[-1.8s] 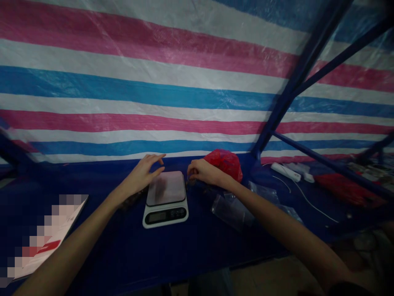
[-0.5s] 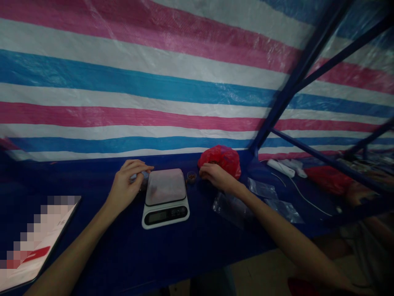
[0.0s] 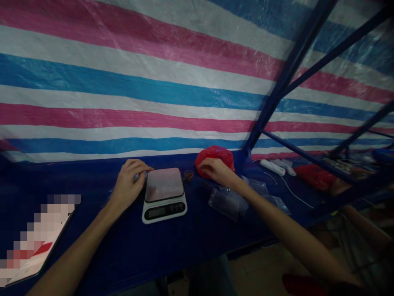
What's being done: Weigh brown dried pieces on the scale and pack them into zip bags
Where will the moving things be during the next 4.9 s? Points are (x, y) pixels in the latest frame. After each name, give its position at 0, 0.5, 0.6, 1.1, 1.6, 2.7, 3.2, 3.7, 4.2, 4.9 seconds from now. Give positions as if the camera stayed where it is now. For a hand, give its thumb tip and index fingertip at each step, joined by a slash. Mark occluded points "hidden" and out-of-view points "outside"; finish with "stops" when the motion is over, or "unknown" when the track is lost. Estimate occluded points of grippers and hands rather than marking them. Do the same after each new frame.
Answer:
right hand: (202, 172)/(197, 172) (200, 172)/(198, 176) (195, 168)/(192, 171) (195, 220)/(192, 216) (184, 176)/(184, 171) (183, 184)/(181, 182) (184, 183)/(184, 182) (186, 180)/(186, 180) (194, 175)/(193, 173) (196, 174)/(194, 173)

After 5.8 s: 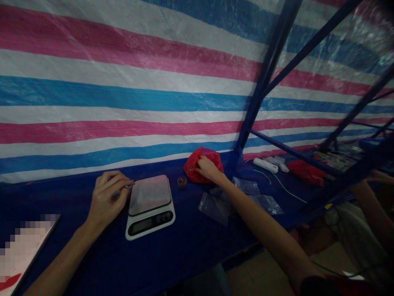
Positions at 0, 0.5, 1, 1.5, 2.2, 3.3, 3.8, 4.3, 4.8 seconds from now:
left hand: (126, 186)/(134, 186) (126, 186)/(133, 186) (120, 183)/(128, 183) (121, 184)/(129, 184) (123, 184)/(131, 185) (126, 186)/(134, 186) (131, 187)/(140, 188) (131, 187)/(139, 188) (134, 189)/(135, 192)
right hand: (194, 167)/(194, 164) (195, 165)/(194, 163) (201, 160)/(200, 160) (183, 175)/(182, 174) (184, 174)/(179, 172) (204, 164)/(200, 166) (204, 168)/(202, 167) (204, 168)/(201, 170) (200, 170)/(198, 171)

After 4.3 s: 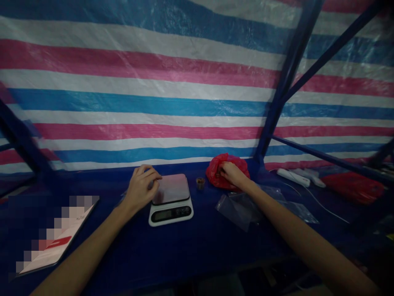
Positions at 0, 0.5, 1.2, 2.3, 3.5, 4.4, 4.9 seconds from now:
left hand: (156, 178)/(162, 180) (158, 180)/(159, 184) (161, 182)/(161, 185) (165, 186)/(167, 188) (172, 193)/(177, 196) (169, 195)/(176, 195) (161, 184)/(166, 187)
right hand: (221, 172)/(218, 173) (217, 173)/(215, 174) (204, 171)/(200, 174) (214, 180)/(201, 180) (201, 180)/(199, 167) (198, 189)/(195, 177) (199, 188)/(196, 183)

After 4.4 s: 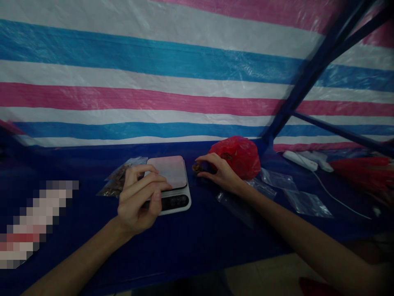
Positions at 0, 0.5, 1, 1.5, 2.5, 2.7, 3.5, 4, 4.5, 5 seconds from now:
small clear plastic cup: (198, 169) (196, 170) (197, 169) (197, 169) (197, 169) (197, 169) (167, 169) stops
left hand: (158, 190)/(169, 190) (148, 175)/(157, 177) (146, 172)/(154, 175) (142, 162)/(144, 171) (140, 162)/(141, 169) (140, 163)/(142, 170) (134, 160)/(135, 167) (141, 164)/(142, 172) (140, 162)/(141, 171) (139, 162)/(140, 171)
right hand: (198, 176)/(195, 162) (198, 175)/(195, 169) (200, 174)/(196, 157) (194, 206)/(187, 206) (202, 180)/(193, 181) (205, 164)/(202, 154) (165, 175)/(166, 161) (200, 161)/(197, 142) (199, 166)/(195, 144) (217, 164)/(213, 170)

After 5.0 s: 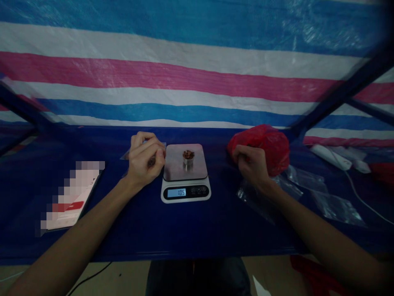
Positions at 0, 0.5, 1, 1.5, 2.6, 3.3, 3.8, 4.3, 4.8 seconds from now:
small clear plastic cup: (188, 159) (188, 159) (188, 159) (188, 159) (187, 159) (189, 160) (191, 157) (191, 155) (203, 148)
clear zip bag: (256, 202) (256, 202) (256, 202) (255, 200) (169, 156) (175, 161) (178, 163) (180, 162) (178, 166)
left hand: (163, 150)/(163, 159) (156, 141)/(139, 159) (161, 144)/(151, 159) (172, 149)/(166, 160) (171, 151)/(174, 142) (178, 156)/(177, 147) (181, 155)/(180, 151) (180, 158)/(182, 154) (184, 162)/(184, 161)
right hand: (242, 158)/(239, 164) (255, 160)/(257, 162) (259, 148)/(250, 148) (244, 182)/(244, 185) (189, 160)/(196, 125) (187, 162)/(188, 150) (184, 164)/(188, 150) (182, 164)/(188, 150) (184, 167)/(172, 160)

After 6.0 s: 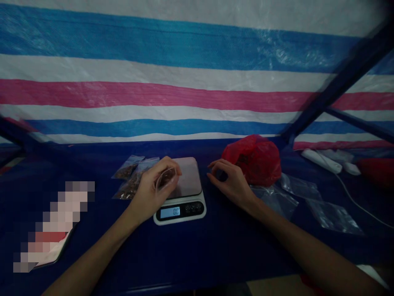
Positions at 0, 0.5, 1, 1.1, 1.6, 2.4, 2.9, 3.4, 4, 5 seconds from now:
clear zip bag: (166, 178) (184, 187) (193, 184) (190, 188) (194, 191) (193, 200) (136, 168) (145, 172) (143, 176) (143, 176)
left hand: (178, 175)/(179, 174) (193, 190)/(190, 189) (188, 174)/(188, 181) (185, 172)/(184, 186) (187, 175)/(185, 188) (190, 180)/(189, 191) (138, 147)/(138, 157) (136, 155)/(135, 147) (236, 157)/(232, 147) (230, 137)/(229, 145)
right hand: (208, 175)/(212, 177) (192, 177)/(191, 178) (205, 167)/(206, 175) (201, 172)/(204, 179) (200, 173)/(204, 181) (195, 181)/(201, 187) (245, 145)/(235, 144) (257, 155)/(246, 157) (236, 165)/(233, 162) (275, 171)/(288, 181)

